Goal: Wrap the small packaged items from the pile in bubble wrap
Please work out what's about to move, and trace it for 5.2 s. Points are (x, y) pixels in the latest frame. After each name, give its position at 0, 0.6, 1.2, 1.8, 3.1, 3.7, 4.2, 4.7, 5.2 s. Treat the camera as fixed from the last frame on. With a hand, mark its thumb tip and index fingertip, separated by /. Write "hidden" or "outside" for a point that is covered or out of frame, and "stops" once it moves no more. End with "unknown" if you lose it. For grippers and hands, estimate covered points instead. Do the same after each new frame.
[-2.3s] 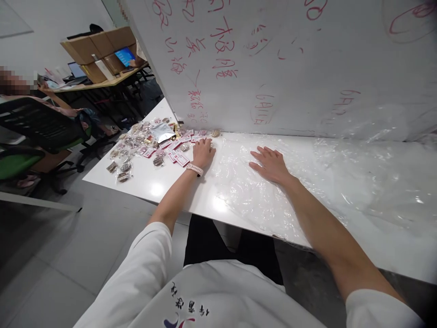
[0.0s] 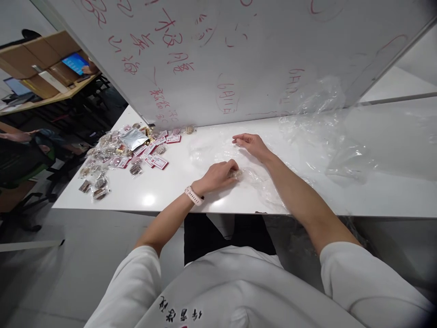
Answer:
clear plastic wrap sheet: (249, 171) (253, 165) (258, 164) (253, 168) (267, 170) (243, 172) (235, 179) (234, 177) (232, 163)
clear packet of brown pieces: (237, 173) (239, 169) (242, 167) (237, 173) (240, 173) (239, 188) (238, 187) (234, 177) (231, 163)
left hand: (237, 180)/(237, 172) (238, 170)/(227, 172) (241, 176)/(242, 167) (232, 165)/(229, 160) (238, 180)/(246, 171) (231, 191)/(234, 180) (233, 188)/(229, 184) (230, 170)/(228, 173) (225, 159)/(219, 156)
right hand: (235, 141)/(232, 139) (251, 188)/(243, 176) (254, 171)/(248, 155) (240, 169)/(236, 165) (278, 197)/(279, 185) (235, 196)/(229, 181) (235, 192)/(236, 185) (232, 187)/(230, 175) (234, 157)/(236, 162)

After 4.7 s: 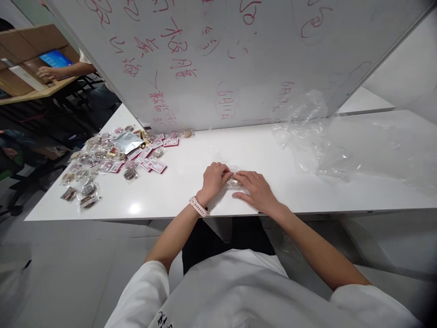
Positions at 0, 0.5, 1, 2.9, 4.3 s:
clear plastic wrap sheet: (232, 180) (229, 166) (230, 166) (348, 112) hidden
clear packet of brown pieces: (233, 180) (229, 166) (230, 166) (348, 112) hidden
clear plastic wrap sheet: hidden hidden hidden (348, 152) (307, 120)
left hand: (231, 173)/(228, 176) (226, 163)/(219, 159) (236, 168)/(233, 157) (242, 153)/(243, 154) (225, 148)/(224, 142)
right hand: (235, 189)/(232, 178) (235, 160)/(236, 166) (236, 160)/(235, 150) (371, 133)/(378, 133) (312, 90)/(313, 103)

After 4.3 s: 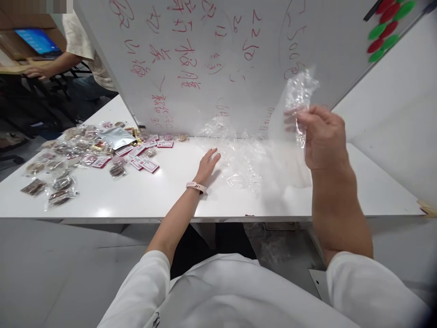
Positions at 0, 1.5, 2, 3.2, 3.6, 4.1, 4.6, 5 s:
clear plastic wrap sheet: (290, 137) (216, 186) (216, 186) (219, 188) (231, 189) (230, 193) (228, 195) (201, 178)
red and white labelled packet: hidden hidden (174, 161) (209, 187) (215, 186) (214, 193) (210, 190) (201, 200)
left hand: (220, 154)/(219, 149) (151, 168)/(142, 159) (184, 169)/(177, 151) (188, 194)/(179, 181) (223, 181)/(219, 168) (212, 200)/(225, 192) (205, 191)/(214, 188) (201, 207)/(194, 203)
right hand: (296, 116)/(296, 125) (196, 195)/(191, 185) (214, 162)/(209, 159) (209, 181)/(210, 181) (212, 184)/(212, 184) (223, 166)/(217, 166) (214, 173)/(208, 175) (213, 178)/(208, 178)

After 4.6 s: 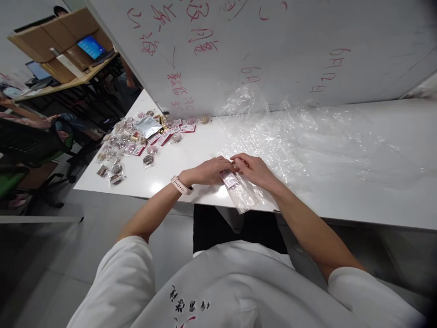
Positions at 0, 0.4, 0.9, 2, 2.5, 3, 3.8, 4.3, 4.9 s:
clear plastic wrap sheet: (249, 187) (218, 167) (223, 167) (224, 162) (222, 162) (222, 157) (217, 160) (215, 165) (223, 165)
red and white labelled packet: (229, 179) (221, 188) (223, 188) (222, 174) (222, 175) (223, 163) (216, 164) (217, 167) (222, 169)
left hand: (224, 180)/(234, 177) (221, 196)/(214, 191) (219, 197)/(222, 185) (215, 168)/(214, 172) (222, 182)/(220, 171) (218, 163)/(213, 167) (204, 170)/(195, 154) (206, 160)/(209, 160) (217, 168)/(211, 151)
right hand: (235, 160)/(229, 162) (230, 168)/(226, 167) (227, 196)/(227, 187) (229, 169)/(231, 171) (224, 177)/(230, 171) (227, 163)/(228, 160) (222, 167)/(223, 162) (222, 173)/(220, 165) (222, 174)/(223, 169)

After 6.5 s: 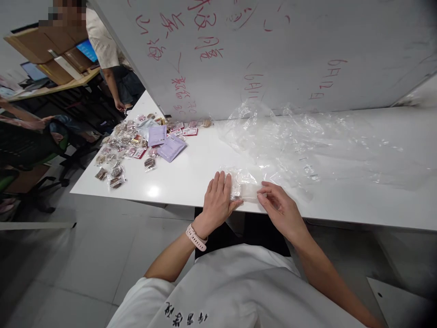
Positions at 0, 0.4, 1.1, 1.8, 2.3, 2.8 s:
clear plastic wrap sheet: (247, 185) (249, 189) (249, 188) (248, 190) (236, 187) (233, 194)
red and white labelled packet: (236, 189) (237, 194) (237, 192) (240, 192) (234, 192) (233, 198)
left hand: (242, 201)/(231, 175) (245, 204)/(231, 177) (243, 201)/(232, 176) (245, 202)/(233, 177) (238, 202)/(231, 177) (232, 211)/(237, 189)
right hand: (259, 197)/(257, 195) (257, 195)/(268, 183) (262, 189)/(269, 179) (253, 197)/(251, 188) (233, 210)/(230, 189) (236, 209)/(229, 193)

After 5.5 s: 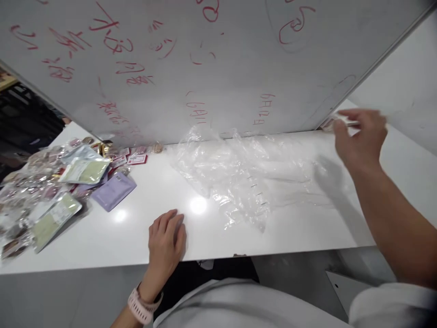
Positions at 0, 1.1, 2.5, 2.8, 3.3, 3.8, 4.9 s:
clear plastic wrap sheet: (239, 182) (217, 221) (211, 201) stops
purple sachets: (113, 190) (113, 190) (39, 170) (81, 187) (111, 172) hidden (206, 220)
left hand: (181, 226)/(183, 217) (173, 213)/(171, 206) (39, 172)/(43, 176) (73, 185)/(69, 190) (100, 173)/(100, 176) unknown

